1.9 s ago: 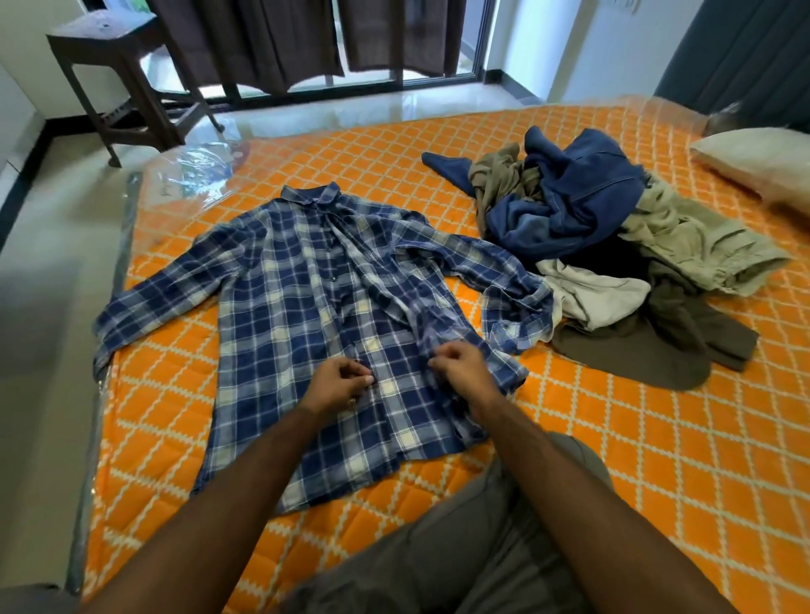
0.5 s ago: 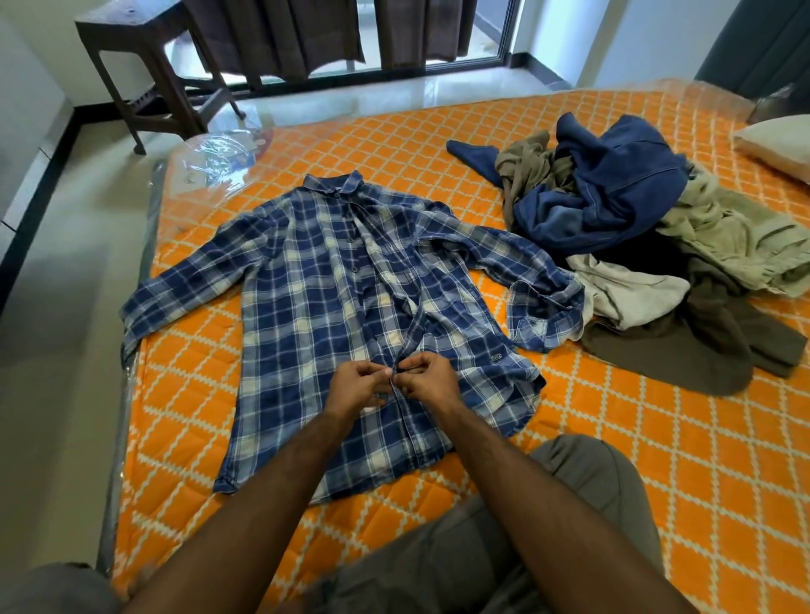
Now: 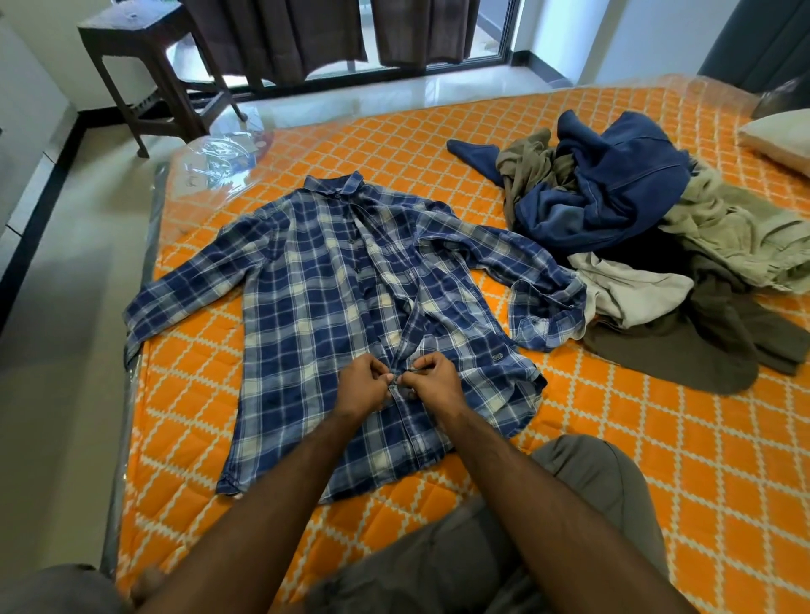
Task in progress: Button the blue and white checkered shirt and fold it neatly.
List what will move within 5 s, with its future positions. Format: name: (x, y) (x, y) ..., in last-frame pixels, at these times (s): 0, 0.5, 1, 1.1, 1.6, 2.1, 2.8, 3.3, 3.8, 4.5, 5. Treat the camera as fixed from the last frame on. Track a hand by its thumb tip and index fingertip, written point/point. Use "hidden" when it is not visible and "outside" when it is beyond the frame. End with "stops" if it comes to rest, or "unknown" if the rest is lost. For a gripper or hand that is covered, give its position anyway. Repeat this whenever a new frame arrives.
left hand: (388, 377)/(383, 376) (370, 332)/(378, 324) (375, 344)/(372, 338) (375, 343)/(371, 336) (378, 336)/(378, 333) (380, 337)/(381, 334) (382, 338)/(378, 334) (383, 330)/(378, 332) (375, 335)/(368, 326) (368, 305)/(365, 299) (366, 297)/(367, 292)
right hand: (402, 382)/(415, 370) (399, 321)/(414, 323) (410, 337)/(411, 333) (398, 338)/(402, 330) (390, 338)/(391, 337) (394, 337)/(397, 330) (395, 338)/(390, 340) (390, 336)/(390, 341) (414, 321)/(406, 324) (392, 294)/(397, 294) (374, 297)/(383, 297)

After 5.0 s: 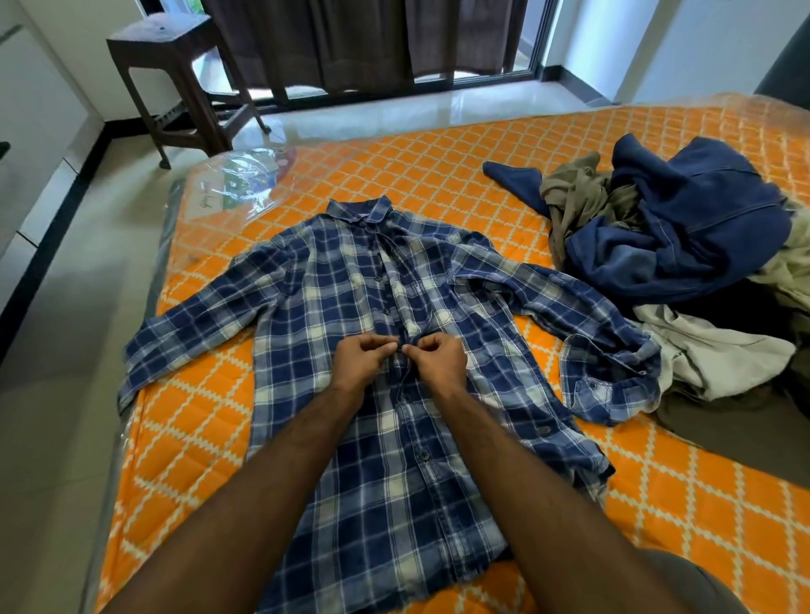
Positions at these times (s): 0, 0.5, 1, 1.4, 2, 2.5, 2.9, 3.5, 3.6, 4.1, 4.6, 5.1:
blue and white checkered shirt: (396, 373) (395, 372) (394, 374) (397, 375) (397, 364) (421, 365) (429, 374) (431, 380) (433, 383) (425, 378) (428, 380) (436, 386)
left hand: (394, 347)/(395, 341) (393, 350)/(393, 344) (395, 348)/(392, 346) (391, 352)/(378, 347) (514, 439)/(514, 391) (546, 519)/(546, 410) (572, 584)/(549, 510) (541, 527)/(533, 512) (553, 563)/(540, 525) (500, 502)/(523, 498) (494, 536)/(497, 506) outside/(458, 565)
right hand: (403, 348)/(414, 348) (408, 347)/(402, 351) (400, 351)/(402, 358) (413, 343)/(409, 351) (549, 445)/(575, 414) (610, 479)/(615, 454) (609, 473)/(622, 460) (586, 487)/(590, 469) (583, 522)/(584, 493) (593, 479)/(586, 476) (601, 515)/(587, 506) (535, 567)/(523, 541)

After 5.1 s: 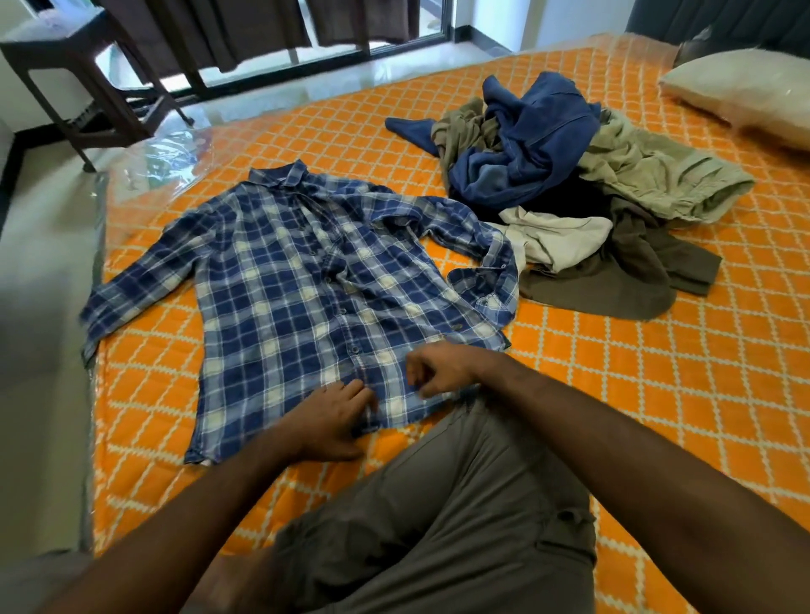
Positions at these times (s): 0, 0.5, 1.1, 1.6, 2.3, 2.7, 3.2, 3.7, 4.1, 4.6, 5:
blue and white checkered shirt: (333, 281) (324, 283) (322, 278) (322, 279) (322, 300) stops
left hand: (368, 447)/(371, 409) (329, 388)/(334, 375) (344, 381)/(345, 378) (353, 404)/(352, 394) (366, 452)/(353, 455) (326, 325)/(327, 318) (316, 261)/(305, 257) (319, 269)/(308, 263) (311, 262)/(305, 262) (307, 265)/(308, 261) (312, 265)/(315, 255)
right hand: (424, 396)/(416, 383) (404, 382)/(387, 373) (384, 399)/(384, 373) (389, 412)/(382, 394) (369, 424)/(376, 424) (356, 339)/(348, 337) (319, 253)/(342, 242) (351, 245)/(353, 242) (316, 254)/(325, 255) (329, 258)/(329, 253) (319, 261)/(322, 255)

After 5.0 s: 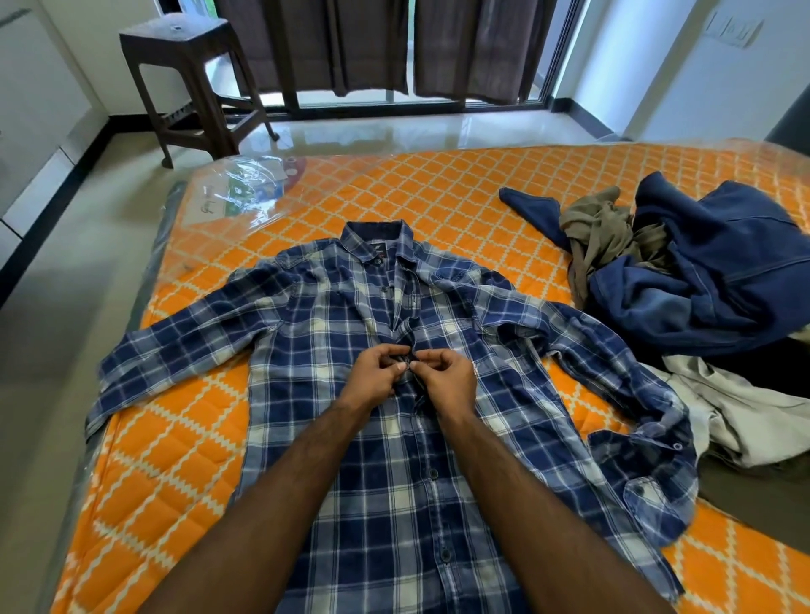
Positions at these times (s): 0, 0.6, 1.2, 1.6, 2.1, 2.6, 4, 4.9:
blue and white checkered shirt: (411, 428) (409, 427) (410, 428) (403, 394) stops
left hand: (401, 366)/(406, 351) (404, 356)/(403, 361) (401, 362)/(392, 353) (378, 306)/(384, 301) (393, 326)/(388, 324) (391, 322)/(391, 320) (393, 319)/(389, 318) (392, 320)/(384, 308)
right hand: (413, 365)/(417, 357) (406, 367)/(421, 360) (424, 364)/(433, 354) (402, 294)/(416, 325) (424, 306)/(430, 306) (405, 326)/(409, 318) (398, 320)/(417, 313) (397, 320)/(414, 314)

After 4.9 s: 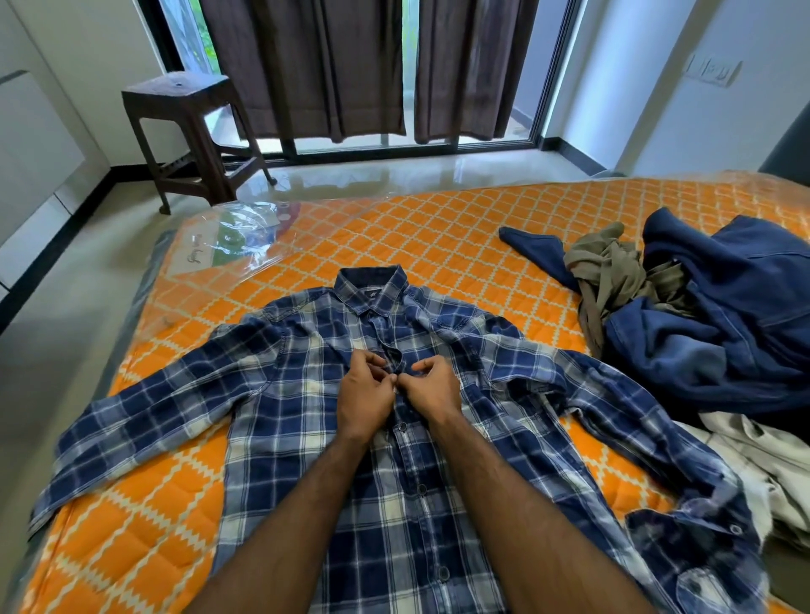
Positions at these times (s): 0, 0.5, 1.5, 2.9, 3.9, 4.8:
blue and white checkered shirt: (405, 466) (406, 467) (399, 453) (398, 456) (409, 460) (436, 560)
left hand: (390, 376)/(381, 364) (390, 375)/(381, 365) (369, 337)/(369, 332) (381, 330)/(380, 335) (372, 384)/(369, 364) outside
right hand: (396, 376)/(414, 369) (397, 392)/(409, 378) (409, 341)/(405, 342) (383, 338)/(388, 341) (437, 378)/(426, 363) (669, 611)/outside

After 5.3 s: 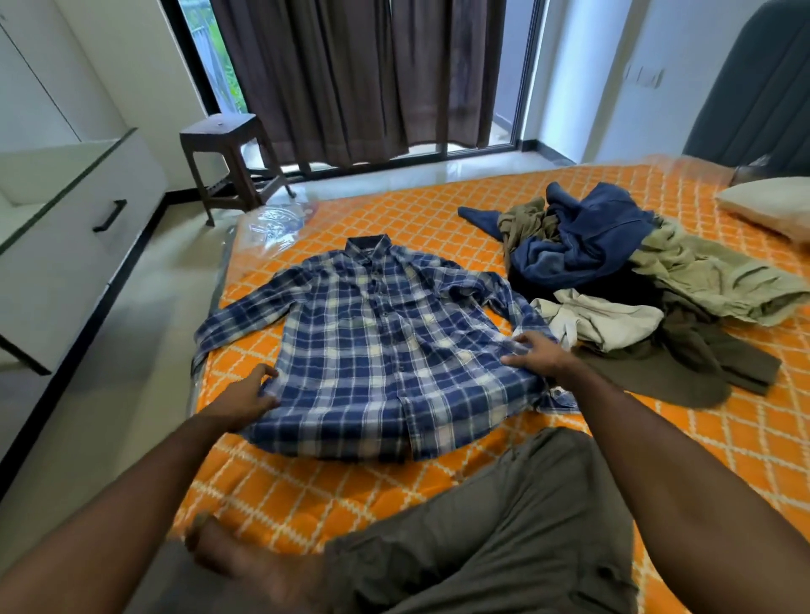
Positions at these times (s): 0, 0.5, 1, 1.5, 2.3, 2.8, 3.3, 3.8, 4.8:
blue and white checkered shirt: (390, 352) (391, 389) (387, 394) (384, 370) stops
left hand: (278, 402)/(274, 382) (258, 478)/(250, 473) (349, 356)/(343, 349) (354, 299)/(359, 290) (364, 280)/(357, 275) (367, 282)/(364, 281) (364, 285)/(361, 293) (365, 289)/(362, 296) (368, 285)/(365, 287)
right hand: (503, 363)/(512, 349) (521, 407)/(530, 405) (434, 361)/(430, 352) (366, 290)/(379, 289) (386, 278)/(389, 279) (376, 278)/(378, 284) (371, 287)/(371, 294) stops

